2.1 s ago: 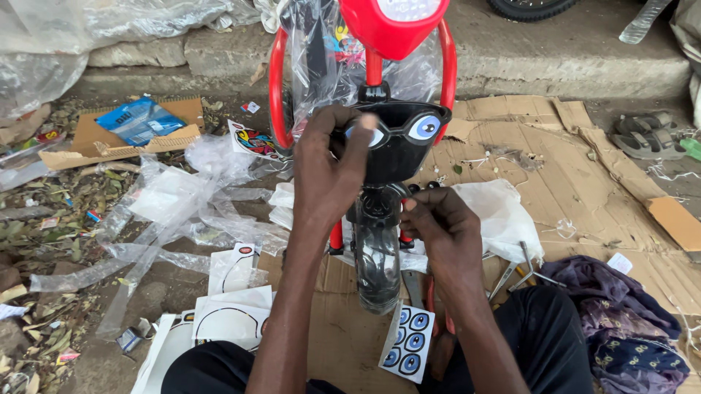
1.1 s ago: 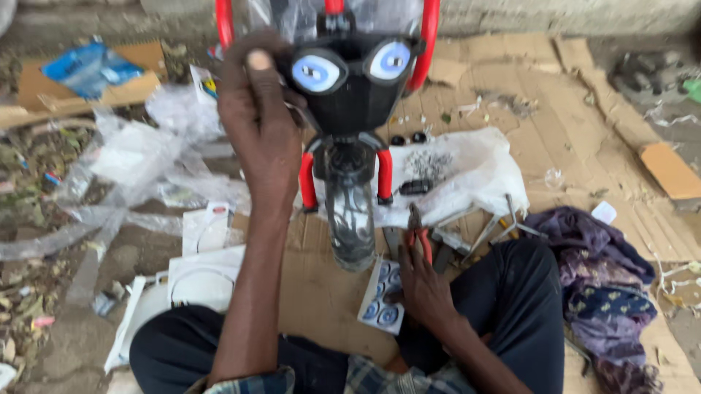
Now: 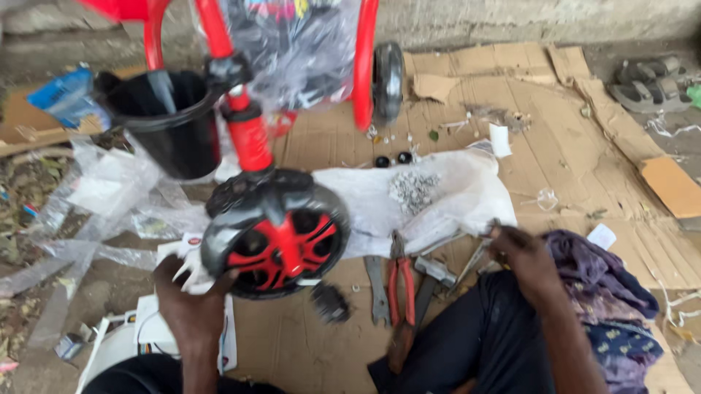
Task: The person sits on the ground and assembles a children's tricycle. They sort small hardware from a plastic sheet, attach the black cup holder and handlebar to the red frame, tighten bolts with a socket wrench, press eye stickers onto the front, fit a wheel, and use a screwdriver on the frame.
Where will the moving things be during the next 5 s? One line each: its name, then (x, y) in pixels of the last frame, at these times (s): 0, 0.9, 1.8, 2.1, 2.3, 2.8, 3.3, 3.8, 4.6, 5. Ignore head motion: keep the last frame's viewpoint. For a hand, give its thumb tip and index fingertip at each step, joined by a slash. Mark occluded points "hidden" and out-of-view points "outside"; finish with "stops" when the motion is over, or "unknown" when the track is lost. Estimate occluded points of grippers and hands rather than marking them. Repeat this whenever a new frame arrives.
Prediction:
red children's tricycle: (257, 126) (188, 140) (242, 140) (240, 148) (242, 152) (234, 150) (236, 154) (229, 166) (219, 161) (219, 159)
small black hub cap: (404, 158) (404, 158) (410, 165) (412, 168) (413, 169) (417, 191) (430, 187) (397, 185) (371, 171) (370, 170)
small black hub cap: (382, 162) (382, 162) (387, 157) (388, 162) (393, 189) stops
left hand: (233, 276)/(176, 258) (121, 296)/(89, 313) (314, 182)/(300, 158) (354, 155)/(328, 120) (347, 160)/(325, 134) (338, 177)/(319, 149) (360, 156)/(341, 126) (374, 133)/(349, 129) (374, 131)/(349, 116) (374, 131)/(349, 119)
right hand: (501, 231)/(495, 224) (468, 245)/(472, 241) (383, 167)/(387, 156) (394, 163)/(394, 158) (414, 170)/(408, 165) (429, 197)/(430, 193) (420, 194)/(425, 184) (395, 191)/(402, 174) (361, 175)/(372, 162) (362, 175)/(371, 162)

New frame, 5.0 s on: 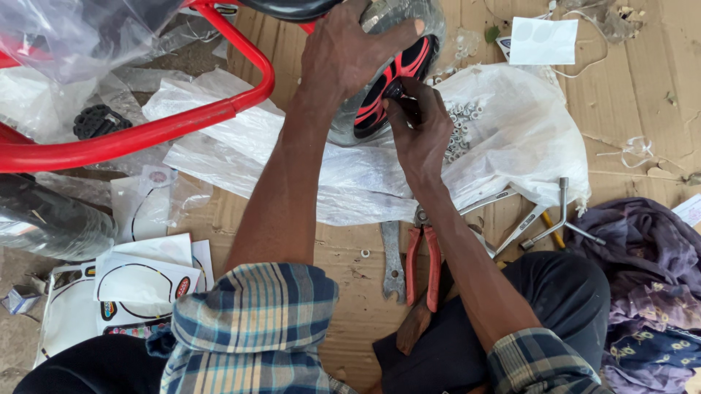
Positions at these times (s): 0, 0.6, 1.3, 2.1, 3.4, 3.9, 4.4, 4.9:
red children's tricycle: (164, 68) (159, 61) (181, 32) (197, 30) (171, 41) (165, 36) (191, 58) (179, 59)
small black hub cap: (401, 98) (400, 95) hidden hidden hidden hidden (390, 92) (387, 94)
small black hub cap: (433, 137) (433, 137) (433, 137) (433, 137) (433, 137) (433, 137) (433, 137) (452, 125)
left hand: (417, 32)/(376, 4) (417, 33)/(375, 28) (413, 30)/(363, 5) (409, 35)/(368, 35) (414, 33)/(367, 43) (407, 36)/(363, 45) (407, 34)/(365, 34) (393, 41)/(357, 38)
right hand: (387, 102)/(402, 81) (387, 100)/(401, 80) (386, 100)/(411, 75) (387, 105)/outside (387, 105)/outside (383, 105)/outside (410, 102)/(443, 14) (445, 139)/(449, 110)

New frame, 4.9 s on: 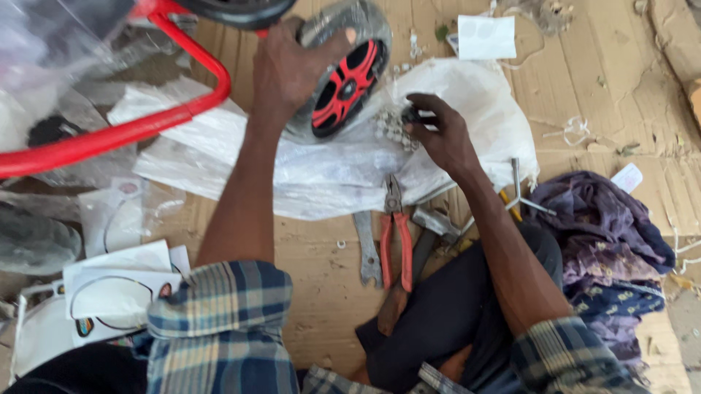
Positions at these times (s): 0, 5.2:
right hand: (407, 131)/(408, 103) (512, 202)/(518, 194)

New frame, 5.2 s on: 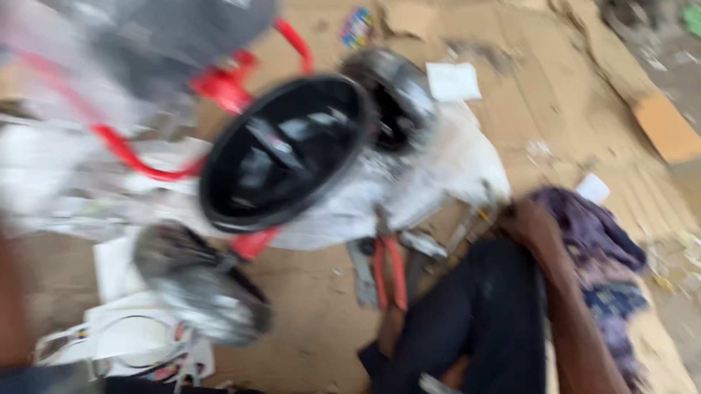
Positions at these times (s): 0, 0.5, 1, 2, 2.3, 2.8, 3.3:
yellow and green screwdriver: hidden (485, 209) (511, 205) (361, 70) (348, 67) (338, 78) (337, 74)
right hand: (495, 220)/(500, 213) (494, 211)/(501, 203) (523, 220)/(520, 213) (408, 148)/(413, 94) (395, 142)/(392, 90) (379, 149)/(382, 95) (379, 151)/(380, 102)

